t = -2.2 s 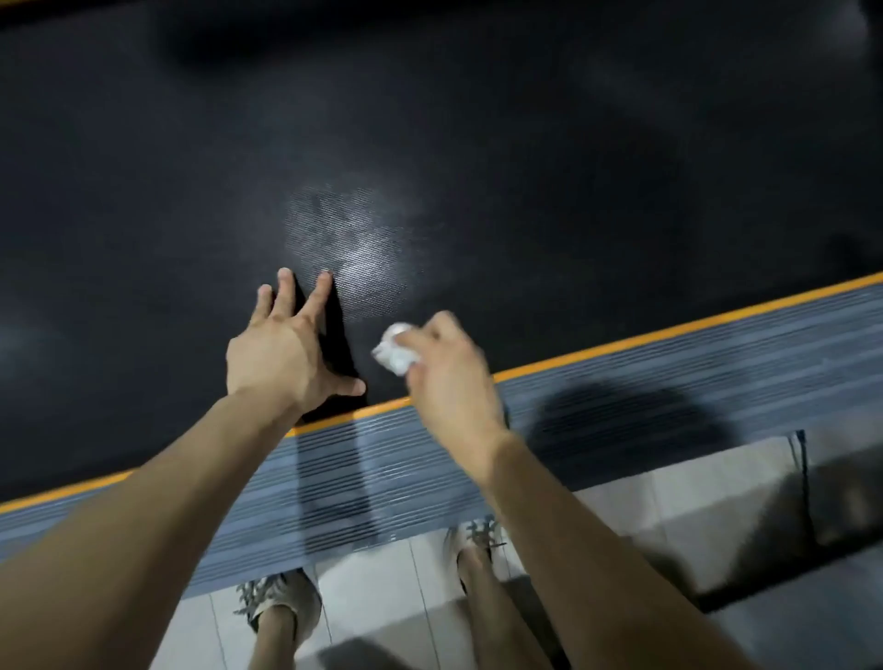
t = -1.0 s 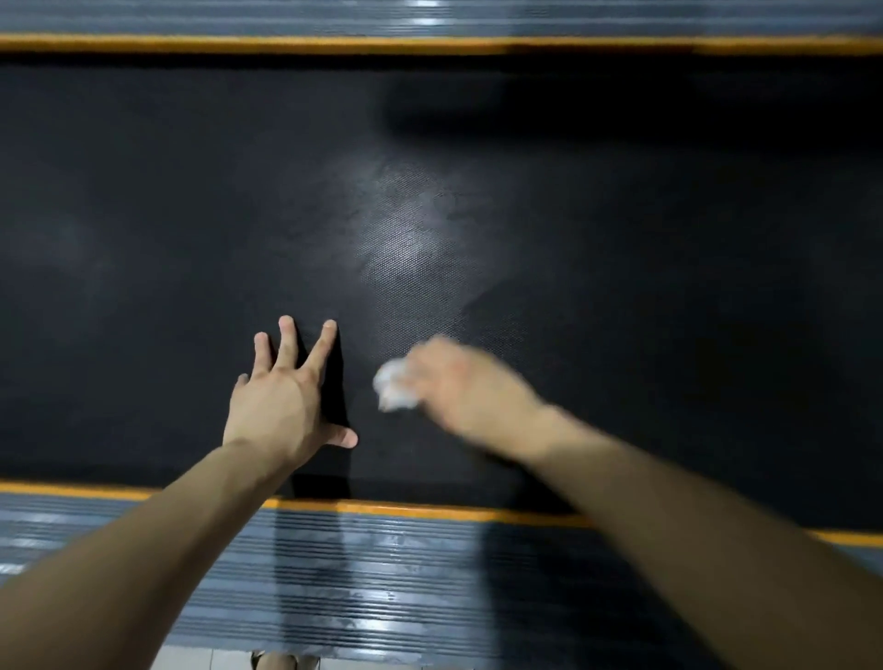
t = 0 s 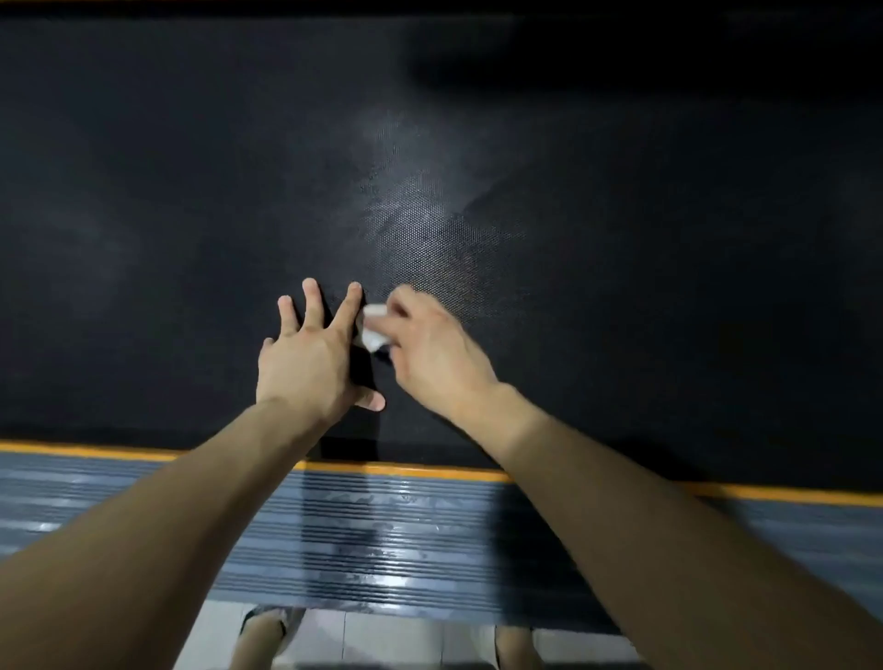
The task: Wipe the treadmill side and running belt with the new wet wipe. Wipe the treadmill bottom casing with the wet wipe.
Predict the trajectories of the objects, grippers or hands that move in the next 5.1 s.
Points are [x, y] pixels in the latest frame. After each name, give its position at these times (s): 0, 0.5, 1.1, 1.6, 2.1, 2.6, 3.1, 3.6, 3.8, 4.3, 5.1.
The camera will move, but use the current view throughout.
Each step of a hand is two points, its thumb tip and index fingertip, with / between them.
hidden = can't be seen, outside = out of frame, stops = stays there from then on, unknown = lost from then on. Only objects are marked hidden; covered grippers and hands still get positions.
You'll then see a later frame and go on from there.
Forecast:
white wet wipe: [375, 327] [426, 373] [543, 600] outside outside outside outside outside outside outside outside
left hand: [388, 400]/[356, 271] [391, 405]/[361, 285] [469, 577]/[494, 530] outside outside outside outside outside outside outside outside
right hand: [397, 340]/[374, 324] [440, 391]/[425, 369] [537, 627]/[558, 596] outside outside outside outside outside outside outside outside

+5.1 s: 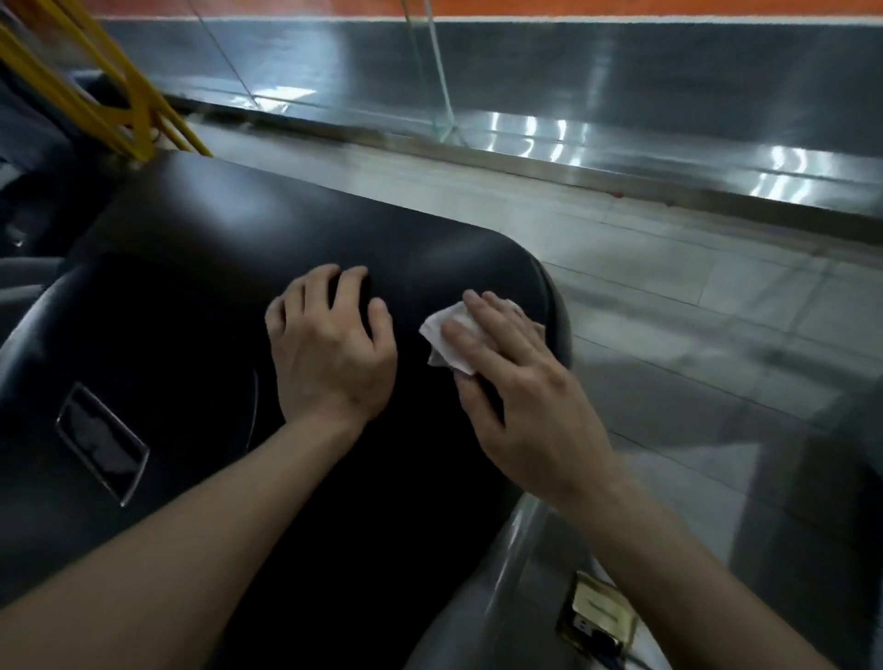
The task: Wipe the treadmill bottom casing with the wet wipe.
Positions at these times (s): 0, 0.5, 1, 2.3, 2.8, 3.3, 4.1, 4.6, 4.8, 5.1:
white wet wipe: [459, 333] [437, 270] [391, 234] [259, 202] [243, 209] [332, 265] [333, 254] [344, 215] [211, 173] [264, 187]
left hand: [370, 300]/[353, 275] [364, 305]/[350, 272] [362, 306]/[346, 272] [376, 343]/[333, 303] [366, 324]/[326, 299] [445, 245]/[317, 397] [447, 239]/[309, 384] [399, 177]/[254, 261] [341, 152]/[203, 224] [325, 182]/[184, 236]
right hand: [465, 372]/[452, 322] [441, 298]/[424, 252] [397, 248]/[374, 223] [275, 217]/[247, 200] [266, 228]/[229, 221] [383, 257]/[323, 279] [387, 251]/[335, 274] [380, 207]/[337, 226] [235, 171]/[197, 181] [290, 182]/[251, 191]

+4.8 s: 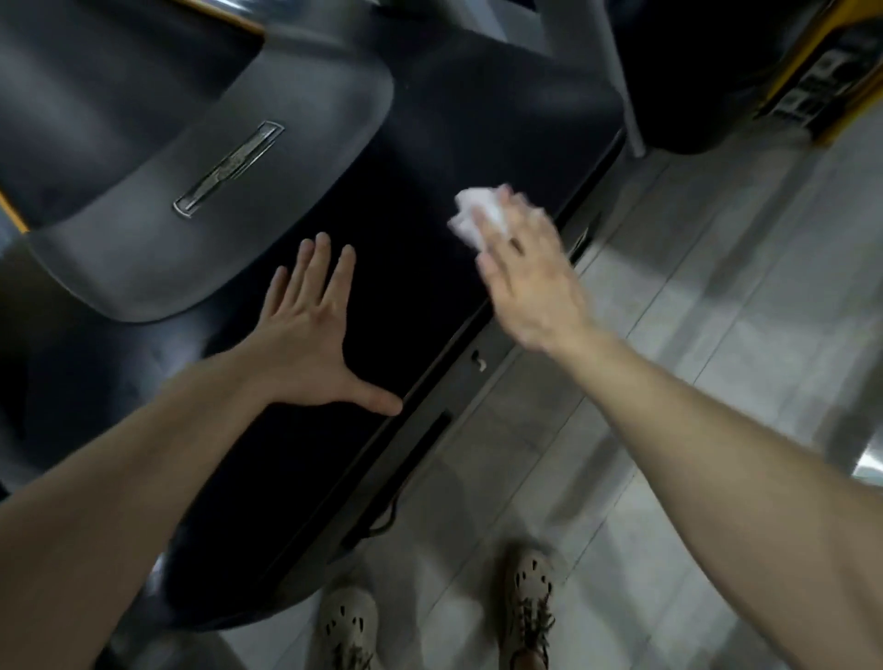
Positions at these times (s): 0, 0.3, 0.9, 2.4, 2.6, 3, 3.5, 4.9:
white wet wipe: [484, 217] [447, 292] [571, 89] [562, 131] [514, 49] [524, 78] [471, 81] [376, 11]
left hand: [413, 416]/[347, 241] [448, 371]/[370, 211] [450, 371]/[371, 214] [535, 179]/[387, 112] [546, 165]/[391, 106] [554, 157]/[393, 112] [552, 153]/[392, 117] [404, 70]/[356, 91]
right hand: [482, 249]/[479, 200] [463, 322]/[433, 278] [561, 100]/[561, 82] [580, 170]/[544, 125] [528, 68]/[499, 47] [555, 96]/[508, 75] [505, 93]/[456, 81] [381, 34]/[367, 15]

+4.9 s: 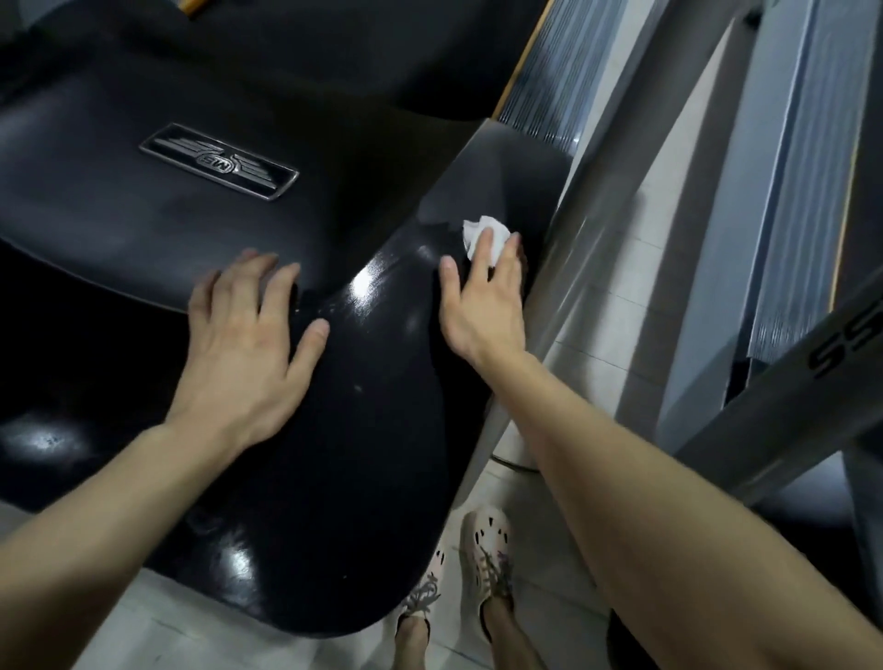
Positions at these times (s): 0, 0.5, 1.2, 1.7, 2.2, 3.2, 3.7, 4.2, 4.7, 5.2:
white wet wipe: [487, 240] [458, 198] [481, 210] [512, 181] [445, 148] [345, 222] [158, 394] [96, 375] outside outside
left hand: [318, 320]/[285, 269] [329, 291]/[305, 257] [328, 296]/[307, 265] [329, 297]/[308, 267] [324, 295]/[309, 267] [232, 316]/[226, 275] [76, 440]/outside [79, 444]/outside outside outside
right hand: [444, 260]/[491, 230] [431, 216]/[453, 184] [442, 231]/[486, 200] [479, 181]/[513, 182] [442, 159]/[444, 143] [334, 241]/[322, 222] [184, 460]/[133, 394] [127, 428]/[59, 371] [15, 357]/outside outside

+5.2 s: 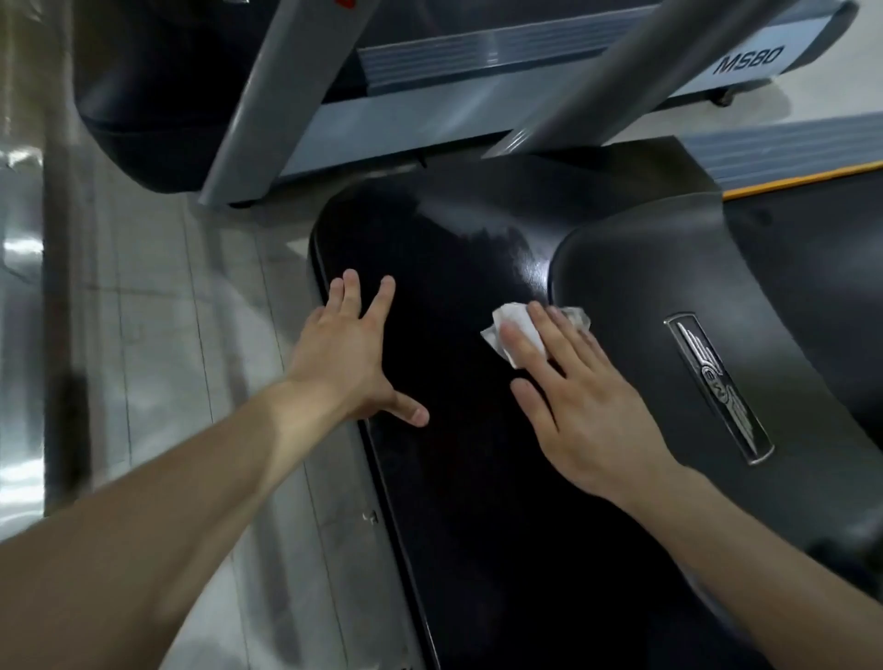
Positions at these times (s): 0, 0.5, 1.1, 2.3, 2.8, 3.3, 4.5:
white wet wipe: [528, 333] [525, 181] [507, 150] [517, 258] [606, 155] [543, 177] [702, 176]
left hand: [439, 421]/[388, 264] [445, 412]/[383, 256] [340, 221]/[346, 193] [472, 204]/[469, 190] [475, 202]/[468, 187] [475, 205]/[467, 197] [575, 185]/[579, 164]
right hand: [520, 376]/[512, 316] [497, 187]/[510, 177] [483, 153]/[489, 146] [511, 292]/[503, 248] [588, 149]/[584, 153] [546, 191]/[531, 183] [682, 191]/[700, 176]

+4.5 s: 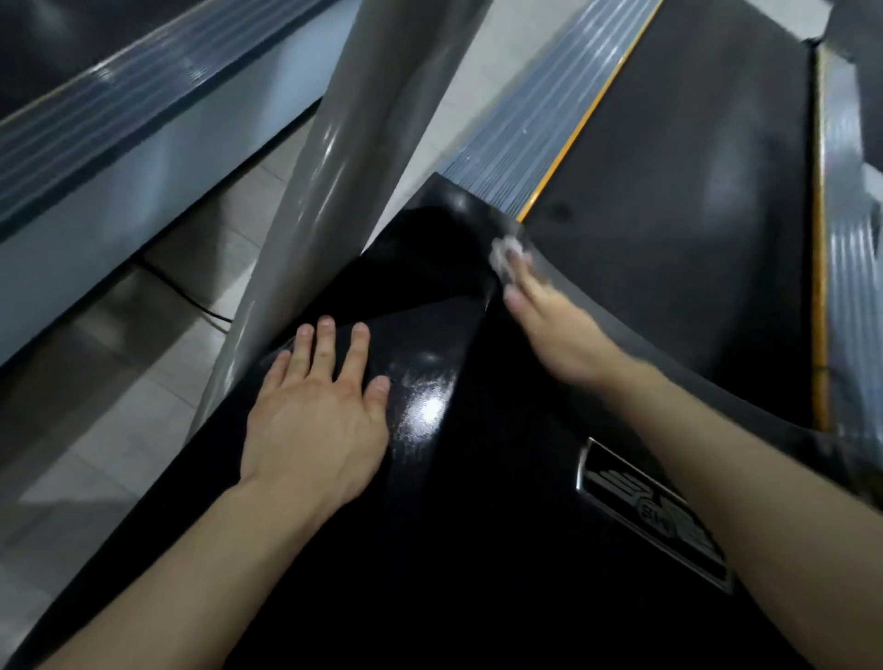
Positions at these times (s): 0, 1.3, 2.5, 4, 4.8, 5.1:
white wet wipe: [508, 257] [476, 419] [800, 620] [827, 486] [776, 426] [779, 434]
left hand: [377, 369]/[358, 312] [391, 520]/[375, 454] [589, 638]/[540, 566] [622, 564]/[567, 467] [607, 417]/[583, 387] [572, 395]/[566, 365]
right hand: [500, 294]/[502, 247] [469, 473]/[478, 391] outside/[781, 596] [786, 480]/[799, 473] [746, 407]/[747, 411] [756, 413]/[741, 422]

